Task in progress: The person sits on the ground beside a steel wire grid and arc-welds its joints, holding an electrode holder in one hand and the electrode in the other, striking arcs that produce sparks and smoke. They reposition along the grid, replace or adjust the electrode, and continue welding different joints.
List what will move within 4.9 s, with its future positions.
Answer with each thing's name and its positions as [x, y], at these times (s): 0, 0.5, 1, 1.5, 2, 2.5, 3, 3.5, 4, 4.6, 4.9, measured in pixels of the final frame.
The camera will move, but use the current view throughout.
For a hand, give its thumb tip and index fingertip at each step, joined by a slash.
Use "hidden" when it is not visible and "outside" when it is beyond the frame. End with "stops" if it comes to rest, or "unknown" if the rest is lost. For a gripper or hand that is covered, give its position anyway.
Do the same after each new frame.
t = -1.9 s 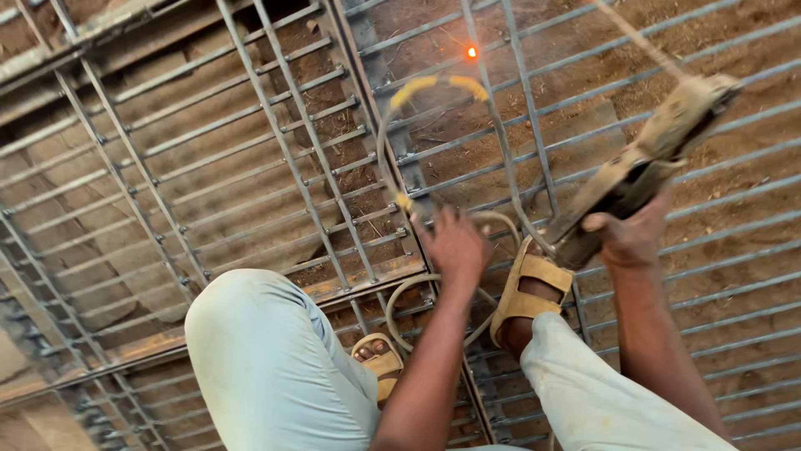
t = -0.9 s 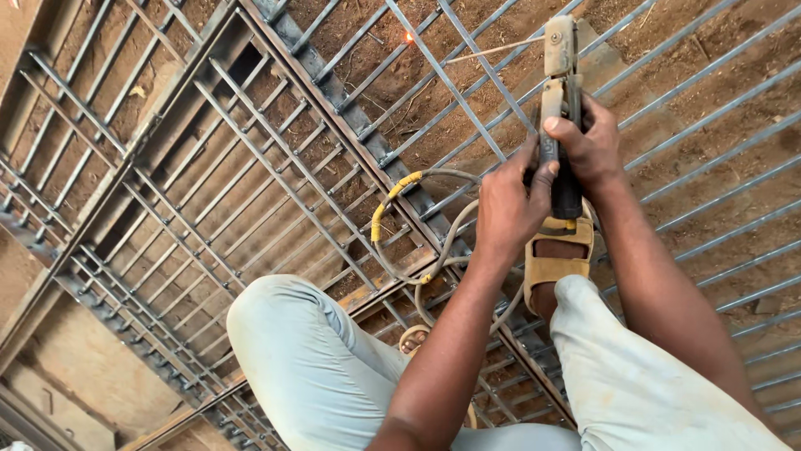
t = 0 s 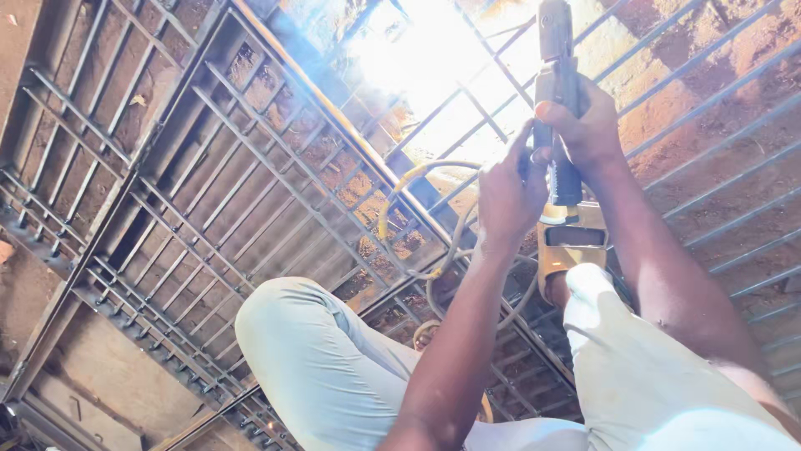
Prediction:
welding electrode holder with rod: [558, 90] [555, 90] [554, 91] [551, 92] [551, 93] [550, 94] [548, 94] [576, 83] [575, 83] stops
left hand: [545, 154]/[528, 125] [546, 150]/[527, 119] [546, 151]/[527, 120] [544, 149]/[522, 118] [546, 150]/[523, 116] [544, 150]/[522, 119] [541, 150]/[521, 118] [559, 141]/[544, 109] [559, 140]/[543, 107] [556, 146]/[540, 112] [553, 143]/[537, 111]
right hand: [546, 110]/[547, 92] [544, 107]/[543, 89] [542, 109]/[541, 90] [539, 108]/[538, 85] [537, 108]/[540, 86] [537, 109]/[539, 93] [535, 110]/[536, 91] [569, 95]/[567, 73] [565, 94]/[562, 85] [559, 99]/[557, 86] [558, 96]/[555, 85]

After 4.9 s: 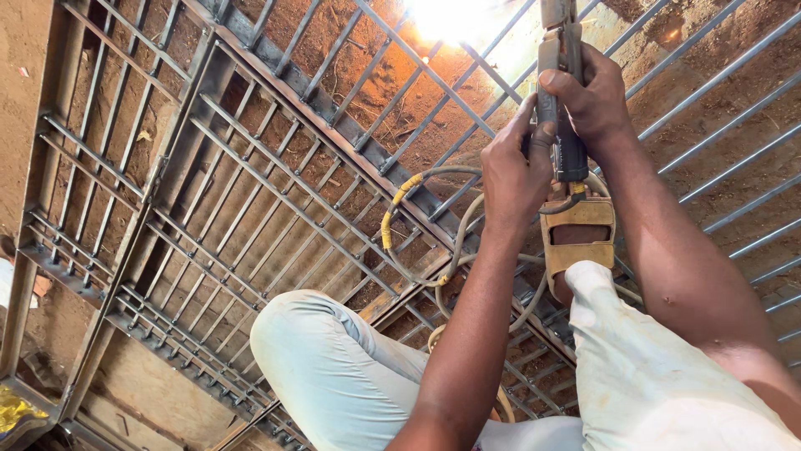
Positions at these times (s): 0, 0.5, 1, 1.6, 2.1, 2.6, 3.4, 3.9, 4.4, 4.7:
welding electrode holder with rod: [561, 60] [561, 62] [560, 63] [559, 65] [492, 171] [496, 163] [494, 161] stops
left hand: [549, 126]/[530, 94] [548, 127]/[532, 96] [548, 126]/[530, 96] [546, 128]/[529, 96] [501, 216]/[529, 201] [499, 195]/[528, 189] [496, 191]/[526, 179] [493, 189]/[523, 177] [494, 186]/[526, 182] [493, 188]/[527, 182]
right hand: [549, 76]/[547, 64] [548, 75]/[547, 62] [548, 79]/[546, 62] [542, 83]/[548, 63] [492, 207]/[509, 159] [500, 196]/[511, 154] [499, 185]/[510, 151] stops

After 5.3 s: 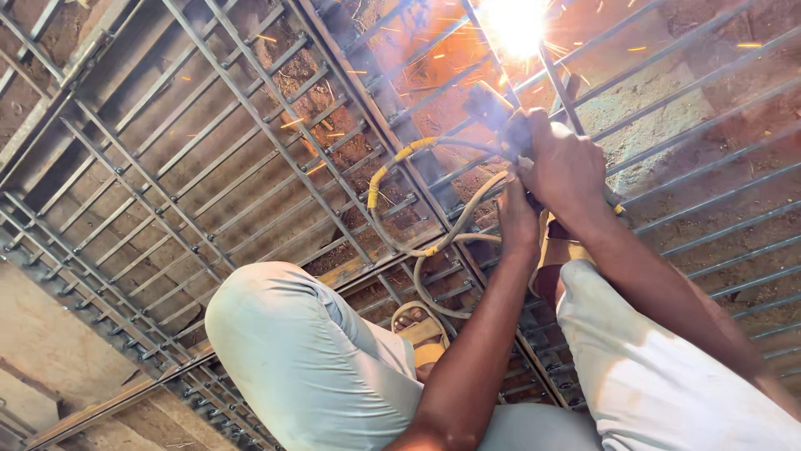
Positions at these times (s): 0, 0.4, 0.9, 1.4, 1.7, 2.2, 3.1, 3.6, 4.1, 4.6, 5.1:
welding electrode holder with rod: [514, 130] [494, 156] [500, 149] [499, 145] [498, 144] [499, 142] [500, 140] [624, 153] [566, 159] [557, 164] [556, 165]
left hand: [506, 159]/[540, 157] [488, 183]/[526, 175] [496, 177]/[529, 166] [496, 178]/[529, 165] [497, 175]/[531, 171] [497, 175]/[526, 163] [500, 182]/[531, 178] [605, 203]/[591, 160] [556, 209]/[543, 176] [546, 212]/[530, 182] [546, 214]/[534, 186]
right hand: [510, 163]/[536, 124] [500, 193]/[513, 144] [507, 181]/[519, 136] [501, 169]/[517, 134] [508, 174]/[517, 132] [504, 175]/[517, 138] [503, 177]/[518, 130] [594, 176]/[603, 147] [539, 181]/[551, 153] [530, 184]/[548, 150] [532, 187]/[548, 153]

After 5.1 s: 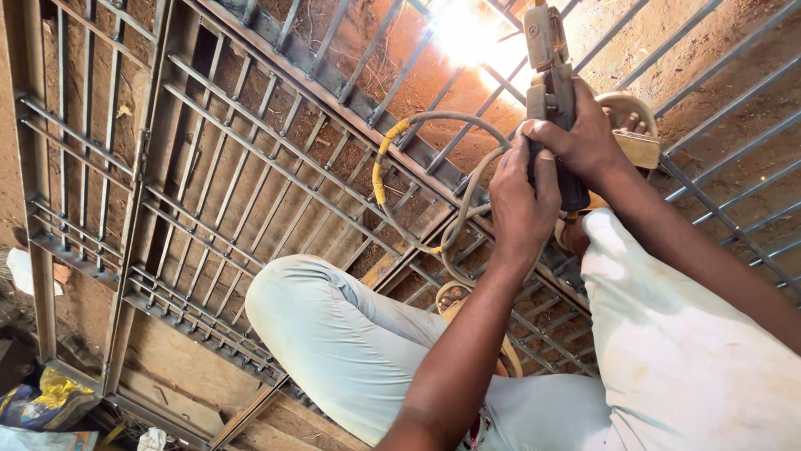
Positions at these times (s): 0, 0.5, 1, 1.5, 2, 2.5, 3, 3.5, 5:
welding electrode holder with rod: [549, 95] [548, 95] [546, 94] [545, 92] [583, 74] [573, 70] stops
left hand: [545, 152]/[529, 127] [543, 150]/[520, 125] [542, 148]/[527, 123] [539, 144]/[519, 124] [570, 138]/[544, 104] [570, 125]/[541, 94] [567, 125]/[536, 94] [566, 124]/[537, 92] [556, 138]/[538, 104]
right hand: [531, 127]/[548, 84] [529, 125]/[544, 82] [525, 125]/[543, 82] [524, 122]/[541, 76] [557, 105]/[587, 65] [550, 93]/[567, 63] [547, 95]/[563, 62] [546, 93]/[560, 53] [546, 102]/[573, 57]

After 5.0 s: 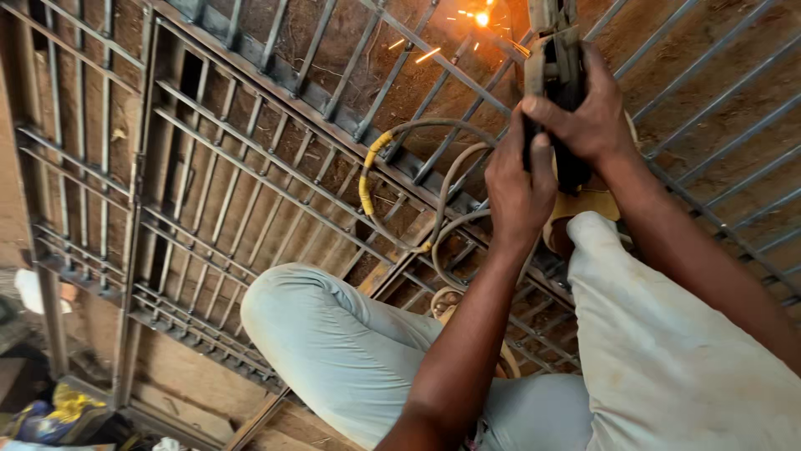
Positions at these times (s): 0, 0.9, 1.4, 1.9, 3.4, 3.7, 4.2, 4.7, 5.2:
welding electrode holder with rod: [553, 69] outside [647, 84] [543, 125] [550, 103] [551, 106] [552, 103] [553, 99] [546, 113]
grey welding cable with yellow tape: [425, 225] [530, 155] [640, 188] [672, 221] stops
left hand: [540, 140]/[522, 106] [740, 181]/[743, 139] [661, 161]/[675, 162] [563, 176]/[549, 144] [565, 145]/[545, 118] [566, 147]/[546, 120] [571, 147]/[555, 119] [570, 145]/[551, 119] [571, 155]/[544, 121]
right hand: [530, 103]/[555, 57] [797, 127]/[796, 42] [774, 141]/outside [566, 157]/[570, 105] [570, 135]/[586, 82] [568, 134]/[588, 82] [569, 134]/[582, 81] [578, 132]/[595, 78] [566, 142]/[573, 87]

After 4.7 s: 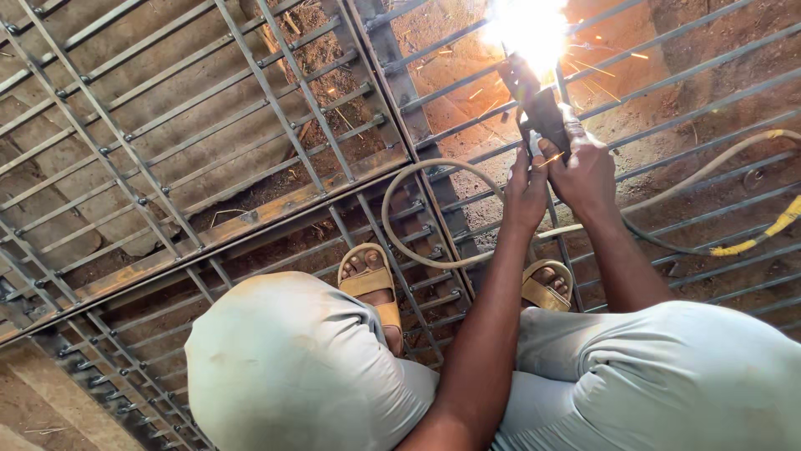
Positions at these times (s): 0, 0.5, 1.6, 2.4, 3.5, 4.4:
welding electrode holder with rod: [538, 108] [534, 111] [517, 117] [519, 118] [575, 131] [527, 158]
left hand: [544, 144]/[526, 126] [545, 149]/[523, 122] [527, 145]/[506, 131] [526, 152]/[502, 134] [555, 174]/[541, 144] [507, 194]/[504, 168]
right hand: [542, 145]/[569, 112] [537, 144]/[561, 102] [525, 151]/[544, 111] [527, 152]/[546, 114] [581, 158]/[575, 139] [508, 184]/[517, 157]

